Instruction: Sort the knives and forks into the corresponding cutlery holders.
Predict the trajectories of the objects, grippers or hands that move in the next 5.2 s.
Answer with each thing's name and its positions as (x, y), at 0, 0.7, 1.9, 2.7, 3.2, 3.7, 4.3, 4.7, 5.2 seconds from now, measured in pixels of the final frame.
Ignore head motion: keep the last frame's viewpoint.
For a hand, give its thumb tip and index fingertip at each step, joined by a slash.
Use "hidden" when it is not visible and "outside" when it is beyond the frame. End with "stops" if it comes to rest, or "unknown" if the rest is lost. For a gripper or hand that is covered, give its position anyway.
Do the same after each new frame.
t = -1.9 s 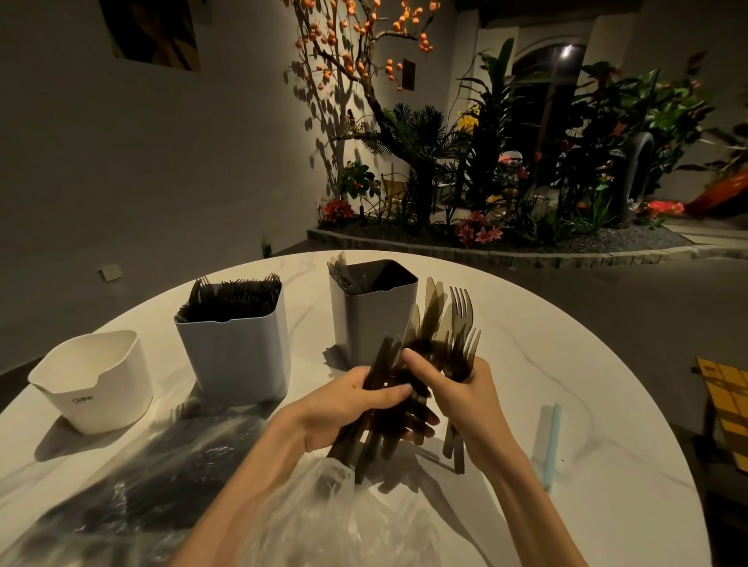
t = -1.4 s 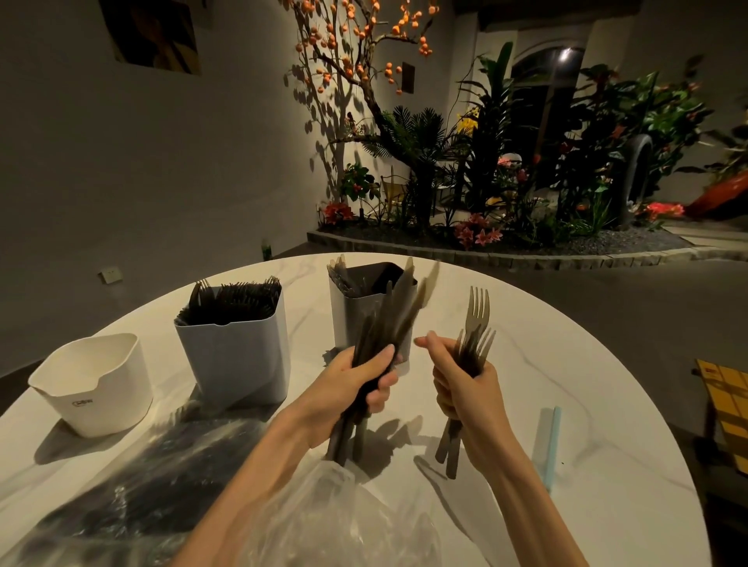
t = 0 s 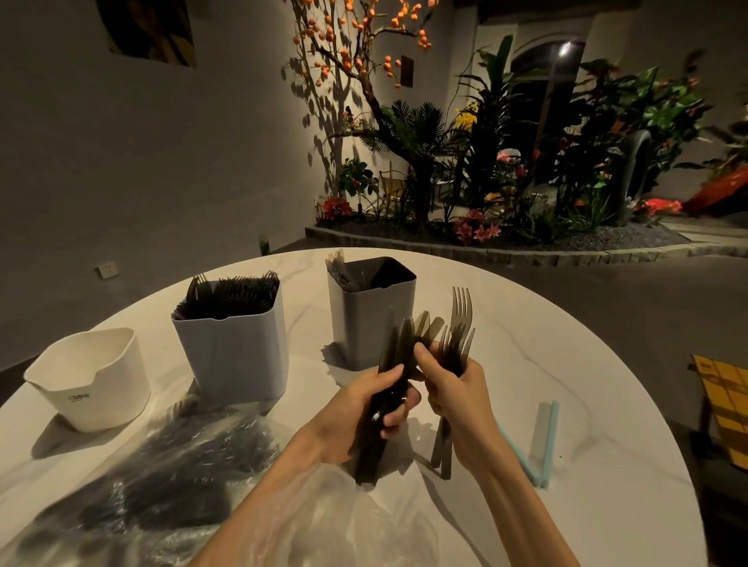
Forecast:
bunch of dark plastic knives: (392, 392) (341, 369) (390, 395) (365, 348) (316, 319) (300, 323) (318, 330) (342, 335) (361, 343)
small bunch of dark plastic forks: (453, 376) (494, 369) (461, 374) (437, 396) (453, 393) (455, 396) (432, 399) (434, 390) (417, 387)
left hand: (405, 367)/(421, 387) (342, 316)/(364, 330) (416, 368)/(433, 400) (379, 318)/(394, 312) (318, 291)/(327, 281) (292, 287)/(302, 274) (316, 293)/(333, 285) (352, 310)/(368, 298) (364, 311)/(383, 297)
right hand: (417, 341)/(413, 349) (458, 335)/(448, 337) (415, 343)/(415, 354) (372, 385)/(380, 361) (389, 379)/(395, 383) (394, 387)/(395, 386) (370, 394)/(377, 390) (367, 371)/(381, 360) (384, 363)/(371, 372)

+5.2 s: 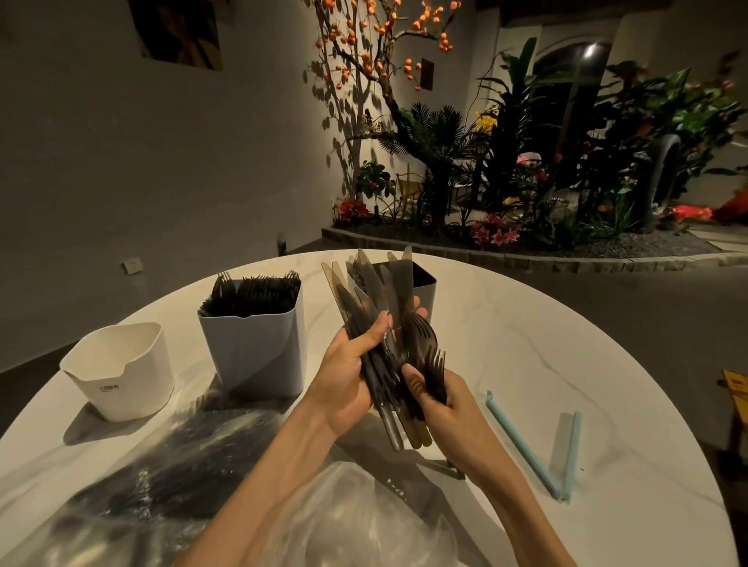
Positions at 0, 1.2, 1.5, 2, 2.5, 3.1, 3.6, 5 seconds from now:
bunch of dark plastic knives: (381, 345) (353, 332) (381, 369) (322, 313) (159, 296) (208, 317) (289, 316) (381, 321)
small bunch of dark plastic forks: (436, 392) (474, 379) (448, 394) (428, 293) (238, 209) hidden hidden hidden
left hand: (385, 313)/(403, 300) (396, 314)/(380, 345) (411, 378)/(404, 398) (365, 311)/(339, 344) (208, 295)/(177, 324) (218, 309)/(246, 323) (290, 298)/(333, 314) (414, 312)/(429, 342)
right hand: (403, 366)/(390, 374) (446, 335)/(442, 382) (417, 355)/(419, 402) (402, 254)/(410, 313) (213, 170)/(210, 217) (169, 259)/(195, 242) (290, 251)/(269, 250) (377, 245)/(365, 226)

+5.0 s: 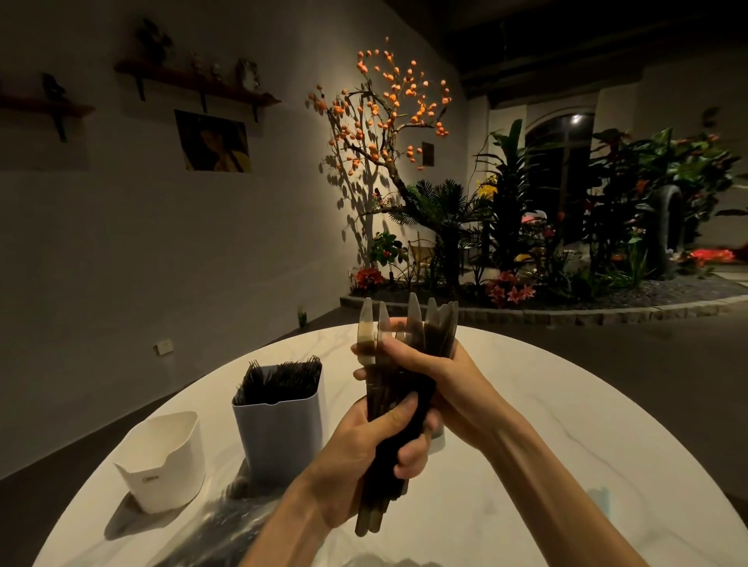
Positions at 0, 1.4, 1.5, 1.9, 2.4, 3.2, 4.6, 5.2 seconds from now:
bunch of dark plastic knives: (395, 406) (381, 352) stops
thick bunch of dark plastic forks: hidden hidden hidden hidden hidden hidden (536, 428) (404, 487)
clear plastic bag of cutlery: (240, 532) (240, 532) (240, 532) (240, 532) outside outside outside outside
left hand: (421, 400)/(437, 426) (368, 367)/(370, 357) (368, 364)/(370, 355) outside/(370, 499) outside outside/(171, 478) (343, 561)/(328, 565) (410, 445)/(414, 461)
right hand: (386, 341)/(375, 323) (366, 319)/(377, 319) (377, 307)/(384, 308) outside outside/(321, 556) outside/(222, 545) (499, 444)/(511, 461) (383, 507)/(381, 490)

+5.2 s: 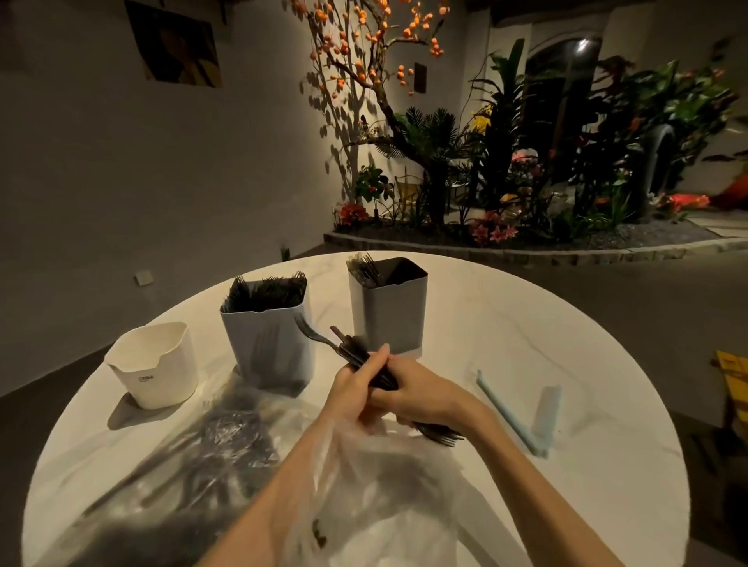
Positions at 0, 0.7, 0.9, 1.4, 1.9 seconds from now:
thick bunch of dark plastic forks: (383, 380) (374, 360) (357, 348) (365, 347) (425, 356)
clear plastic bag of cutlery: (275, 485) (282, 461) stops
left hand: (391, 345)/(394, 361) (354, 344)/(369, 341) (332, 333)/(362, 318) (341, 340)/(360, 335) (363, 350)/(391, 353)
right hand: (365, 394)/(363, 383) (415, 341)/(410, 343) (387, 351)/(372, 360) (377, 354)/(376, 352) (448, 333)/(442, 345)

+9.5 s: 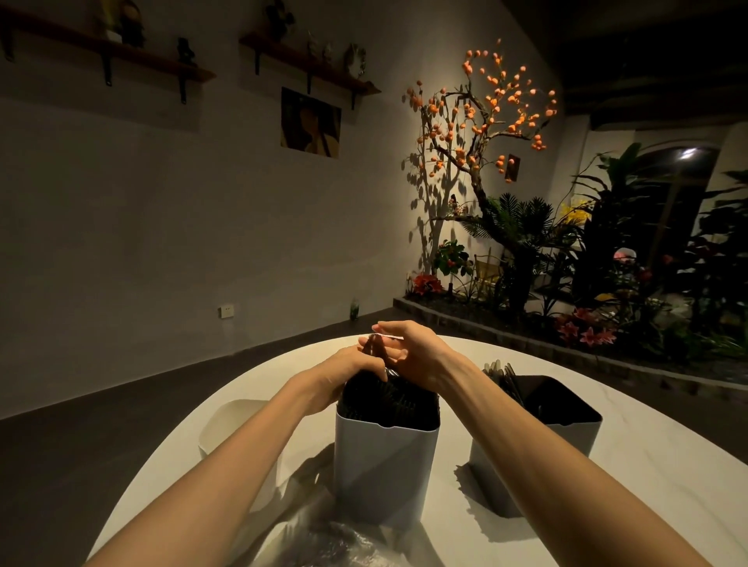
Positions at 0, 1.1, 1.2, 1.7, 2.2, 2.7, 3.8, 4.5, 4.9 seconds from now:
clear plastic bag of cutlery: (321, 538) (321, 538) (321, 538) (321, 538) (321, 538) (321, 538) outside outside outside
left hand: (392, 373)/(392, 363) (385, 347)/(387, 341) (380, 340)/(382, 339) (376, 335)/(377, 334) (363, 343)/(363, 325) (340, 336)/(349, 327) outside outside outside
right hand: (374, 329)/(367, 334) (411, 334)/(399, 322) (433, 302)/(425, 269) (416, 329)/(399, 296) (364, 352)/(362, 316) (348, 383)/(350, 341) outside outside outside

